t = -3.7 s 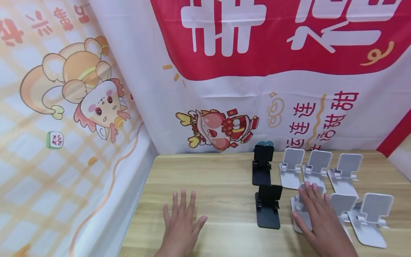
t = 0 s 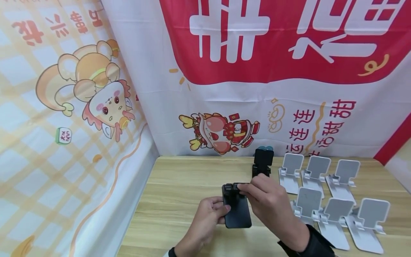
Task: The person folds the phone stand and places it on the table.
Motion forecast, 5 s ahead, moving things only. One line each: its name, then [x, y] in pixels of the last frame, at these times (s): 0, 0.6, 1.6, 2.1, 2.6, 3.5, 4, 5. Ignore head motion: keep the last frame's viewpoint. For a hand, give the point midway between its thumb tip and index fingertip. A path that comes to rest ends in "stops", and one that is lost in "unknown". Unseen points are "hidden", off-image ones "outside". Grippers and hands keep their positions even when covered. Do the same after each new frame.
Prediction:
black folding phone stand: [236, 206] [229, 192] [228, 192] [229, 194] [230, 196] [230, 193] [195, 177] [172, 182]
left hand: [227, 202] [220, 190] [217, 190] [216, 188] [218, 191] [229, 197] [194, 182] [170, 192]
right hand: [237, 190] [225, 209] [235, 188] [235, 191] [236, 194] [233, 197] [255, 190] [300, 192]

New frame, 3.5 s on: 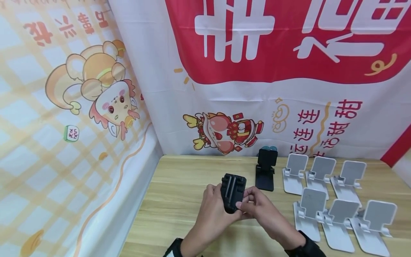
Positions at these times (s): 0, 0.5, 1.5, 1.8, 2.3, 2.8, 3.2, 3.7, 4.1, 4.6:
black folding phone stand: [233, 192] [199, 175] [175, 181] [177, 177] [173, 183] stops
white folding phone stand: [310, 213] [310, 213] [306, 213] [302, 210] [257, 200] [249, 203] [251, 200] [253, 199] [254, 203] [246, 201]
left hand: [232, 196] [197, 181] [173, 190] [177, 175] [240, 202] [242, 209] [242, 209] [242, 210] [245, 210] [238, 209]
right hand: [237, 197] [259, 190] [304, 193] [301, 193] [262, 184] [250, 185] [247, 184] [248, 184] [248, 182] [246, 180]

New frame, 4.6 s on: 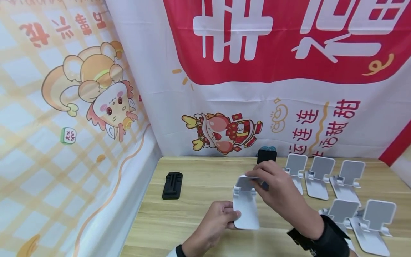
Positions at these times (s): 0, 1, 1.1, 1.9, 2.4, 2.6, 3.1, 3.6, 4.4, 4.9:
white folding phone stand: [246, 203] [235, 189] [234, 190] [239, 192] [239, 195] [238, 195] [236, 192] [205, 182] [193, 187] [192, 190]
white folding phone stand: [340, 218] [340, 218] [340, 218] [340, 218] [340, 218] [340, 218] [340, 218] [340, 218] [331, 220] [317, 207]
left hand: [238, 210] [228, 191] [228, 192] [227, 192] [231, 194] [229, 194] [233, 199] [202, 191] [193, 196] [210, 186]
right hand: [245, 181] [233, 207] [233, 208] [243, 187] [243, 190] [243, 192] [238, 194] [283, 193] [331, 204] [319, 192]

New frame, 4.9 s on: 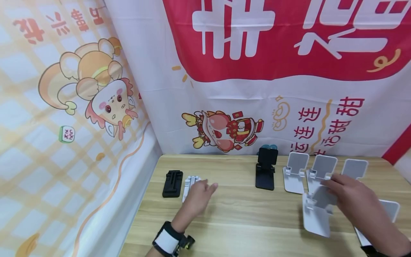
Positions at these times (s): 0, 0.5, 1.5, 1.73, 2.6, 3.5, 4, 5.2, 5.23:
white folding phone stand: [318, 209] [267, 209] [254, 200] [253, 201] [244, 202] [232, 188] [236, 192] [239, 197] [239, 197]
left hand: [210, 185] [252, 204] [245, 204] [244, 203] [237, 203] [225, 186] [227, 190] stops
right hand: [321, 191] [277, 188] [248, 181] [248, 182] [242, 179] [228, 203] [240, 182] [241, 188] [241, 188]

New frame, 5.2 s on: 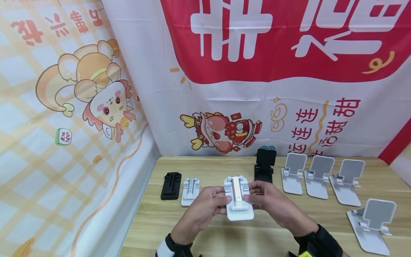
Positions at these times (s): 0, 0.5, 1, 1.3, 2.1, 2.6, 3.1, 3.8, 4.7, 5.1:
white folding phone stand: [238, 198] [235, 196] [235, 190] [229, 189] [211, 186] [211, 186] stops
white folding phone stand: [372, 226] [372, 226] [372, 226] [372, 226] [368, 224] [369, 225] [317, 203] [259, 201] [257, 200] [251, 199]
left hand: [229, 193] [227, 189] [231, 193] [224, 193] [212, 192] [213, 193] [233, 190] [247, 201] [248, 201] [243, 198]
right hand: [240, 190] [240, 191] [235, 193] [260, 187] [371, 205] [370, 202] [323, 183] [260, 177] [251, 180] [250, 177]

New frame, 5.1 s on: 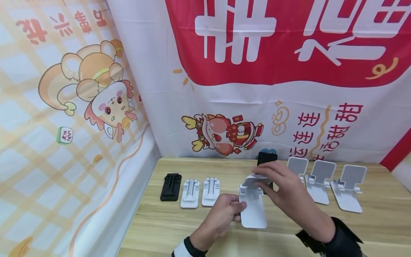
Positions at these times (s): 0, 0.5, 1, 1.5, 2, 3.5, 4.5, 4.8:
white folding phone stand: [253, 202] [247, 205] [238, 189] [239, 193] [244, 194] [239, 194] [239, 184] [240, 184]
left hand: [244, 202] [239, 199] [228, 187] [229, 189] [230, 190] [236, 199] [238, 190] [240, 192]
right hand: [251, 180] [246, 190] [233, 209] [245, 183] [246, 185] [241, 193] [251, 188] [256, 187]

